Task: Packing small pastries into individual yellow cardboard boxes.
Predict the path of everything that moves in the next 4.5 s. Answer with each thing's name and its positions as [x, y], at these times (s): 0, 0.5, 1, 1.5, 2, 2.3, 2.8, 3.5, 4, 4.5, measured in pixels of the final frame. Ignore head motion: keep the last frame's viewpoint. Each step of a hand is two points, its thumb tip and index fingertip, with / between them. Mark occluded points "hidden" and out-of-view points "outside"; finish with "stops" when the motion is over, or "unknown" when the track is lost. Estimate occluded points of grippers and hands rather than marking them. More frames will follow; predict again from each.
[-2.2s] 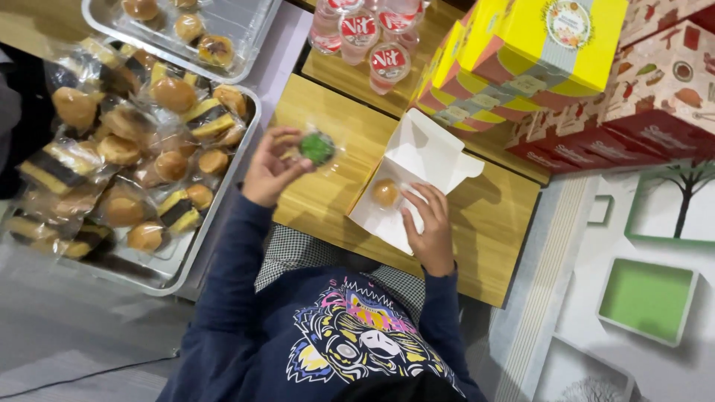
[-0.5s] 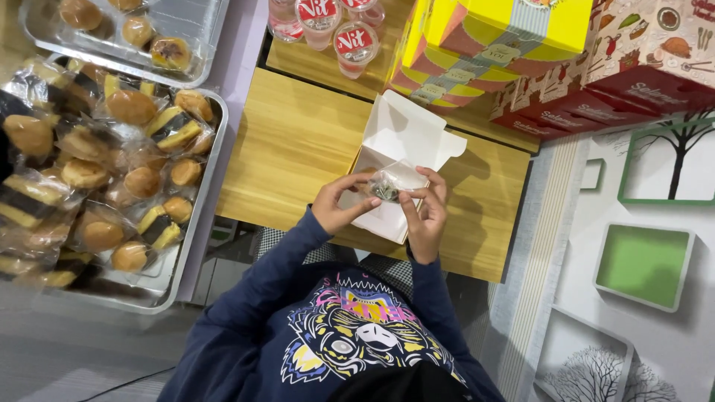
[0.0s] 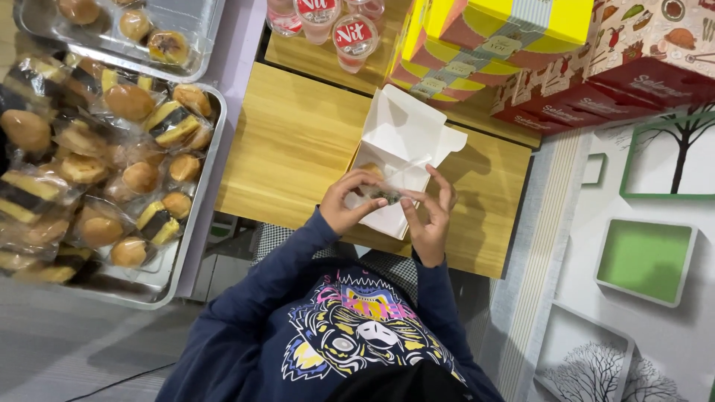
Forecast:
wrapped green pastry: [387, 195] [387, 202] [381, 208] [376, 202] [383, 204] [383, 204] [409, 200] [399, 191] [387, 187] [390, 186]
wrapped golden bun: [372, 172] [372, 172] [372, 172] [372, 172] [372, 172] [372, 172] [371, 196] hidden hidden hidden
left hand: [388, 202]/[382, 184] [381, 195]/[376, 166] [387, 202]/[376, 158] [374, 191]/[364, 157] [382, 196]/[373, 163] [380, 197]/[369, 167] [381, 206]/[372, 172] [370, 179]/[373, 179] [364, 174]/[373, 172] [362, 182]/[372, 174]
right hand: [402, 199]/[399, 192] [407, 198]/[400, 200] [397, 206]/[400, 192] [407, 198]/[406, 197] [372, 222]/[395, 183] [372, 221]/[391, 184] [393, 212]/[429, 187] [404, 197]/[408, 170] [398, 186]/[394, 170] [388, 195]/[398, 174]

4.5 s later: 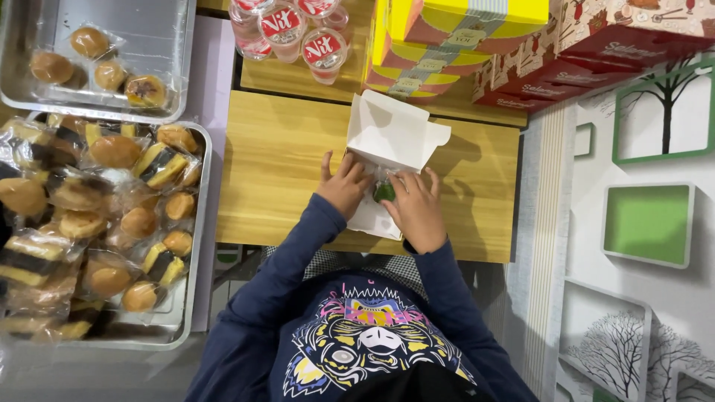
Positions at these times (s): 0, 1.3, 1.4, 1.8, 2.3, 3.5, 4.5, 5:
left hand: [357, 191]/[365, 181] [386, 195]/[385, 168] [386, 196]/[386, 170] [389, 205]/[386, 172] [386, 213]/[387, 177] [382, 201]/[383, 180] [377, 187]/[371, 160] [360, 191]/[361, 186]
right hand: [384, 201]/[390, 179] [388, 206]/[402, 175] [388, 206]/[402, 176] [385, 212]/[407, 179] [412, 194]/[420, 176] [408, 188]/[433, 168] [404, 191]/[416, 170] [391, 188]/[389, 174]

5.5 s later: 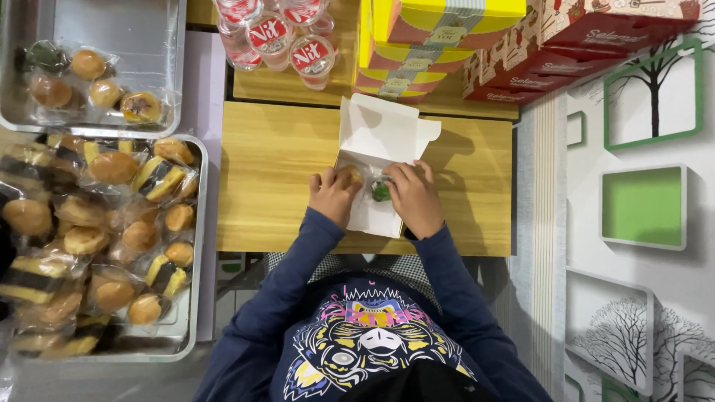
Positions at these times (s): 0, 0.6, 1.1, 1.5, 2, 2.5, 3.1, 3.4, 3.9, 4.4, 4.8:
yellow cardboard box: [379, 165] [379, 165] [379, 165] [379, 165] [379, 165] [379, 165] [379, 165] [379, 165] [377, 177] stops
sealed plastic water cup: hidden outside outside outside outside [340, 139] [383, 217] [380, 218] [370, 212] stops
left hand: [353, 195]/[358, 187] [354, 186]/[363, 183] [326, 143]/[323, 124] [268, 8]/outside [259, 5]/outside [341, 153]/[331, 121] [368, 220]/[378, 197] [364, 227]/[376, 200] [351, 178]/[340, 146] [342, 164]/[320, 128] [350, 174]/[345, 164]
right hand: [386, 181]/[383, 175] [383, 192]/[382, 176] [426, 200]/[431, 177] [439, 189]/[434, 173] [426, 185]/[427, 174] [420, 188]/[423, 175] [418, 188]/[421, 174] [418, 186]/[420, 174] [415, 172]/[425, 157] [418, 174]/[433, 157] [419, 177]/[429, 161]

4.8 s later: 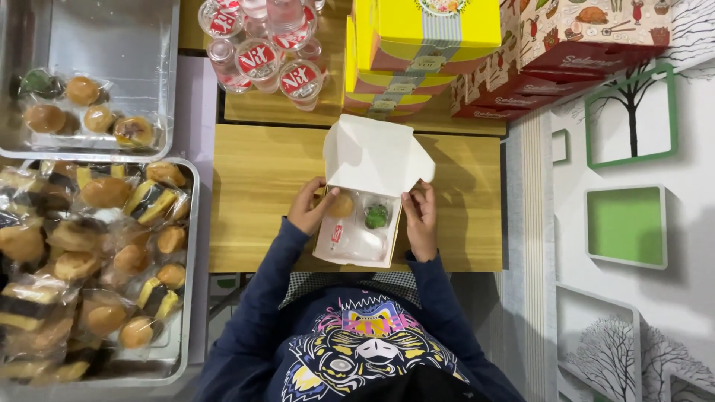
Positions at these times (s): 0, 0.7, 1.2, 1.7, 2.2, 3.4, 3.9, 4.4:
left hand: [338, 193]/[333, 183] [316, 183]/[304, 162] [320, 218]/[313, 204] [311, 219]/[313, 198] [326, 231]/[322, 195] [315, 244]/[328, 216] [318, 243]/[328, 218] [324, 248]/[329, 223]
right hand: [405, 196]/[416, 180] [391, 179]/[394, 162] [398, 206]/[404, 189] [393, 215]/[400, 194] [391, 220]/[398, 195] [392, 242]/[385, 221] [386, 244]/[381, 224] [386, 245]/[380, 225]

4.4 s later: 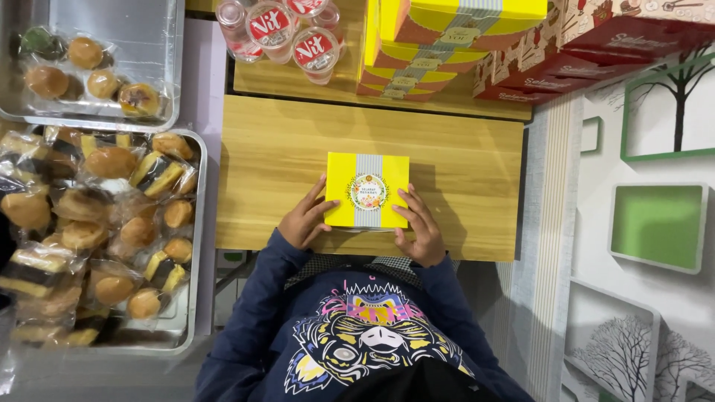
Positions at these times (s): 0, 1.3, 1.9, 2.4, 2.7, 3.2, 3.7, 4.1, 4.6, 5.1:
yellow cardboard box: [368, 192] [368, 191] [369, 187] [369, 190] [385, 187] [501, 141] [522, 123] [522, 122] [521, 128] [521, 128]
yellow cardboard box: [473, 18] [473, 18] [473, 18] [473, 18] [473, 18] [473, 18] [473, 18] [473, 18] [473, 18] outside
left hand: [332, 229]/[338, 203] [342, 226]/[345, 213] [347, 222]/[353, 214] [352, 223]/[356, 220] [364, 222]/[367, 218] [479, 174]/[489, 169] [501, 154]/[515, 148] [497, 157]/[513, 148] [384, 82]/[389, 54] [384, 56]/[388, 0]
right hand: [396, 229]/[391, 207] [388, 233]/[387, 214] [381, 229]/[382, 213] [384, 229]/[380, 219] [405, 225]/[400, 216] [516, 184]/[531, 165] [507, 183]/[550, 161] [504, 186]/[539, 158] [471, 148]/[513, 117] [458, 91]/[515, 49]

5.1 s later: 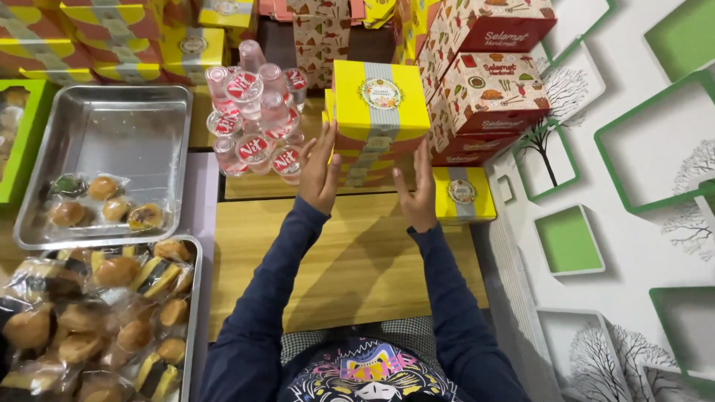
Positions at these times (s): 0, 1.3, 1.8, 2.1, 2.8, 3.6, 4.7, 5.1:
yellow cardboard box: [380, 100] [350, 257] [352, 255] [353, 252] [352, 243] [348, 237] [351, 241] [353, 241]
wrapped golden bun: [134, 336] [134, 336] [134, 336] [134, 336] [134, 336] [134, 336] [139, 325] [146, 319]
left hand: [338, 156]/[335, 124] [341, 310]/[321, 241] [343, 302]/[317, 241] [343, 302]/[310, 242] [342, 307]/[333, 270] [344, 303]/[328, 259] [158, 325]/[117, 320] [165, 323]/[128, 316]
right hand: [395, 172]/[425, 141] [357, 293]/[348, 282] [364, 283]/[355, 276] [366, 244]/[362, 248] [341, 243]/[340, 215] [378, 244]/[380, 220] [392, 242]/[393, 227] [394, 243]/[395, 228]

